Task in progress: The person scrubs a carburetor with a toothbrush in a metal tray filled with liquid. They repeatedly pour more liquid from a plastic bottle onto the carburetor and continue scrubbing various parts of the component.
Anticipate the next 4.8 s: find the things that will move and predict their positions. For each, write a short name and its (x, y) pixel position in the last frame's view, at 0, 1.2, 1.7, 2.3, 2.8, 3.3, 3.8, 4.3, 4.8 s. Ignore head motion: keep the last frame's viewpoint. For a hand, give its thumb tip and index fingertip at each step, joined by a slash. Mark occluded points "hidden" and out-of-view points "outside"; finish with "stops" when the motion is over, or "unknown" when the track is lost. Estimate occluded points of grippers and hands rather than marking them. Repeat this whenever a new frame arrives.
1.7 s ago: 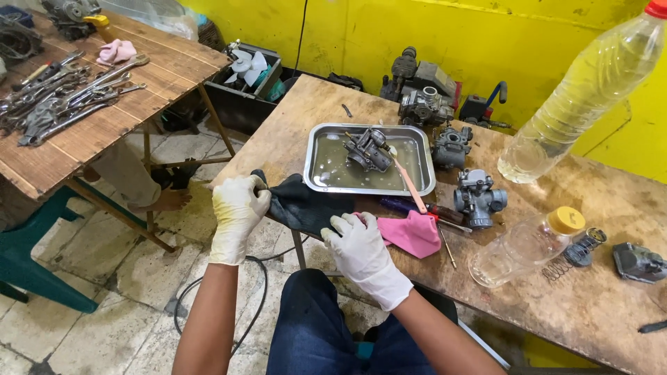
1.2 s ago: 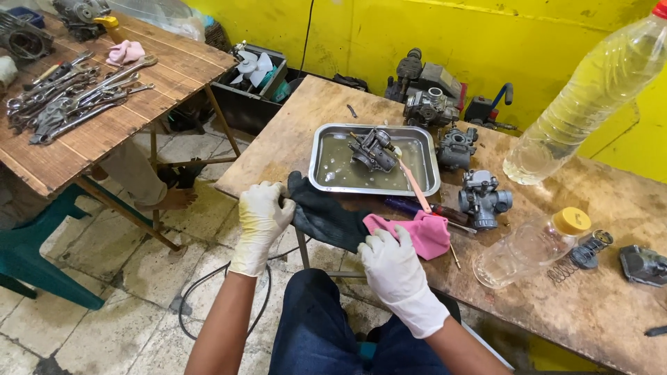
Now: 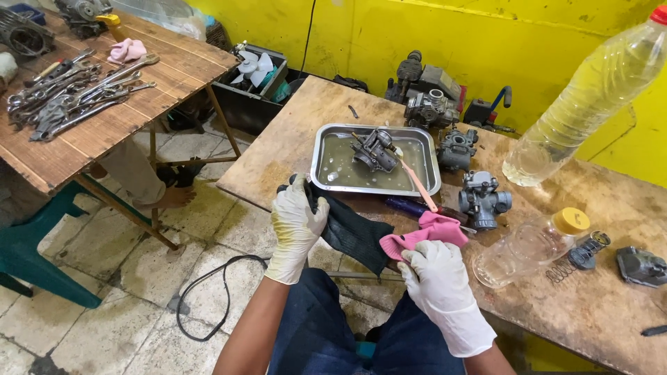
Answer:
dark grey sock: (346, 228) (348, 216) (350, 218) (331, 212) (336, 214) (351, 211) stops
pink Nike sock: (427, 235) (442, 225) (437, 228) (437, 226) (438, 236) (426, 236) stops
small clear bottle with yellow cap: (526, 250) (526, 250) (526, 250) (526, 250) (526, 250) (526, 250) (525, 246) (528, 191) (430, 103)
left hand: (321, 198)/(303, 175) (323, 227)/(319, 195) (339, 227)/(319, 190) (392, 244)/(393, 216) (410, 246)/(410, 224) (404, 255)/(406, 209) (399, 256)/(393, 204) (371, 226)/(364, 174) (357, 189)/(339, 146)
right hand: (402, 263)/(406, 258) (398, 231)/(397, 228) (411, 253)/(401, 230) (432, 234)/(432, 225) (429, 264)/(433, 251) (535, 295)/(464, 244) (546, 266)/(508, 233) (577, 203)/(548, 180) (404, 107)/(434, 84)

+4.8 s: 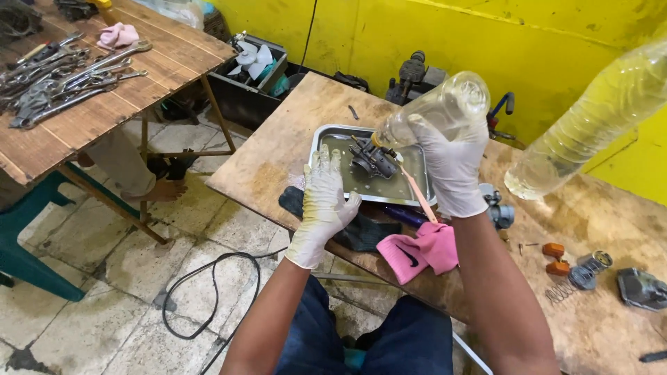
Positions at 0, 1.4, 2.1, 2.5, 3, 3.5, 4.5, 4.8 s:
small clear bottle with yellow cap: (436, 112) (455, 89) (464, 93) (466, 95) (468, 92) (463, 95) (454, 101) (454, 100)
dark metal carburetor body: (373, 159) (385, 163) (377, 161) (383, 166) (385, 163) (386, 165) (378, 167) (378, 168)
left hand: (353, 196)/(336, 151) (370, 176)/(370, 154) (371, 164)/(379, 125) (374, 174)/(378, 117) (368, 179)/(383, 124) (368, 183)/(383, 128) (375, 176)/(370, 122) (363, 180)/(369, 123)
right hand: (407, 116)/(441, 93) (443, 70)/(463, 51) (463, 69)/(481, 48) (454, 75)/(474, 57) (444, 73)/(462, 58) (432, 81)/(461, 59) (421, 95)/(451, 68) (420, 95)/(450, 65)

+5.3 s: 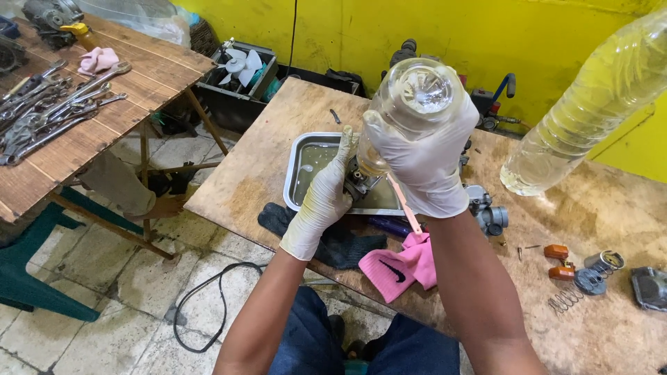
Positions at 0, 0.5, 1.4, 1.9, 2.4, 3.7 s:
small clear bottle with yellow cap: (406, 112) (427, 106) (417, 109) (411, 107) (391, 123) (419, 105)
left hand: (361, 187)/(347, 128) (343, 190)/(351, 131) (367, 187)/(360, 122) (366, 188)/(358, 124) (347, 188)/(353, 133) (366, 195)/(324, 132)
right hand: (372, 104)/(405, 73) (391, 95)/(426, 74) (375, 95)/(414, 78) (376, 91)/(414, 79) (351, 119)/(389, 93) (379, 100)/(421, 58)

